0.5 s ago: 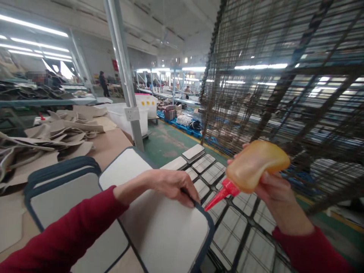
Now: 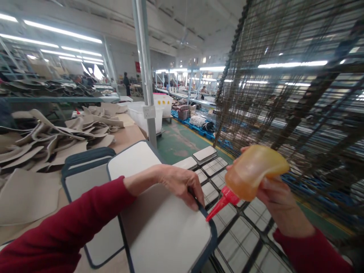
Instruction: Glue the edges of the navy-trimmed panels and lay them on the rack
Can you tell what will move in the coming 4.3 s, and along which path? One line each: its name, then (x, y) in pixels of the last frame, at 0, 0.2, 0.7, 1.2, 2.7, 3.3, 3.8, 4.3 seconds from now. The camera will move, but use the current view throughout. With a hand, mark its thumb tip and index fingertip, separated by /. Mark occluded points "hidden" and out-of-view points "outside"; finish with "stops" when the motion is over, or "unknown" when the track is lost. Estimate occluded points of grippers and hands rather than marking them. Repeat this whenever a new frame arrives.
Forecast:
navy-trimmed white panel: (156, 212) (154, 210) (144, 208) (140, 204) (140, 212) (145, 206) (148, 199) (150, 199)
amber glue bottle with red nozzle: (253, 173) (244, 170) (241, 167) (246, 173) (244, 185) (246, 188) (252, 189) hidden
left hand: (200, 217)/(204, 221) (196, 217)/(200, 217) (186, 204)/(192, 208) (183, 192)/(189, 192) (178, 178)/(182, 183) (178, 174)/(181, 178) (176, 167)/(179, 171) (170, 158)/(173, 161)
right hand: (257, 175)/(250, 151) (248, 172)/(237, 150) (244, 169)/(241, 151) (246, 173)/(247, 164) (243, 186)/(248, 173) (245, 188)/(247, 169) (247, 192)/(251, 175) unknown

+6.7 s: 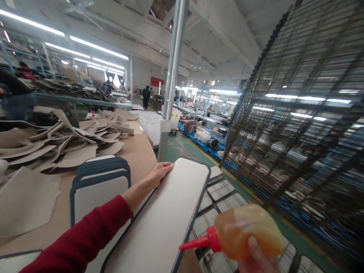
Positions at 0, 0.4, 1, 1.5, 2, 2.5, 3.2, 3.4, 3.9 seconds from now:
navy-trimmed white panel: (165, 220) (171, 219) (172, 225) (167, 229) (168, 224) (171, 219) (174, 216) (174, 213) (174, 207)
amber glue bottle with red nozzle: (245, 233) (291, 203) (279, 215) (270, 221) (267, 226) (266, 233) (267, 242) (266, 244) (264, 246)
left hand: (181, 165)/(176, 169) (184, 172)/(180, 176) (187, 173)/(182, 175) (185, 168)/(179, 172) (183, 166)/(178, 169) (178, 164)/(180, 167) (179, 163)/(179, 163) (178, 163)/(179, 163) (177, 160)/(178, 162)
right hand: (245, 232)/(248, 224) (291, 201)/(310, 193) (279, 215)/(288, 201) (263, 223)/(266, 213) (254, 234)/(259, 224) (254, 242)/(256, 228) (250, 253)/(255, 241) (249, 261)/(254, 250) (246, 265)/(250, 257)

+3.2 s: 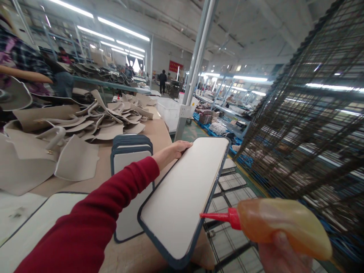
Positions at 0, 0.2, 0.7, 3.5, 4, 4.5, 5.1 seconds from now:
navy-trimmed white panel: (189, 190) (189, 188) (189, 184) (245, 196) (222, 195) (225, 202) (230, 214)
amber glue bottle with red nozzle: (279, 224) (278, 226) (274, 228) (272, 232) (322, 249) outside outside
left hand: (197, 146)/(197, 147) (196, 146)/(197, 147) (195, 143)/(196, 146) (207, 180)/(202, 172) (234, 185)/(229, 183) unknown
right hand: (259, 230)/(265, 222) (258, 235)/(263, 229) (253, 239)/(258, 234) (288, 237)/(270, 226) unknown

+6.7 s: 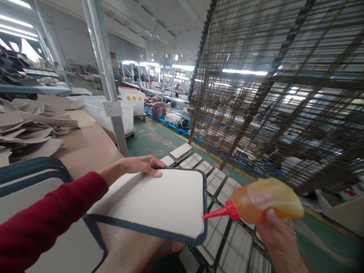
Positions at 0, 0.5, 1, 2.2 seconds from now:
navy-trimmed white panel: (155, 200) (154, 194) (154, 191) (151, 199)
amber glue bottle with red nozzle: hidden hidden (264, 204) (232, 190)
left hand: (163, 178)/(172, 178) (161, 174)/(170, 175) (159, 172)/(168, 170) (149, 179)/(156, 179)

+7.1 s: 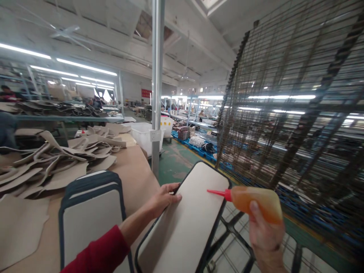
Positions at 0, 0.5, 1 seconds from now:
navy-trimmed white panel: (187, 220) (163, 229) (162, 224)
amber glue bottle with red nozzle: (254, 202) (231, 211) (198, 230)
left hand: (186, 199)/(189, 192) (161, 202)/(167, 193) (160, 203)/(165, 194)
right hand: (250, 209)/(259, 202) (226, 213)/(233, 203) (200, 219)/(210, 205)

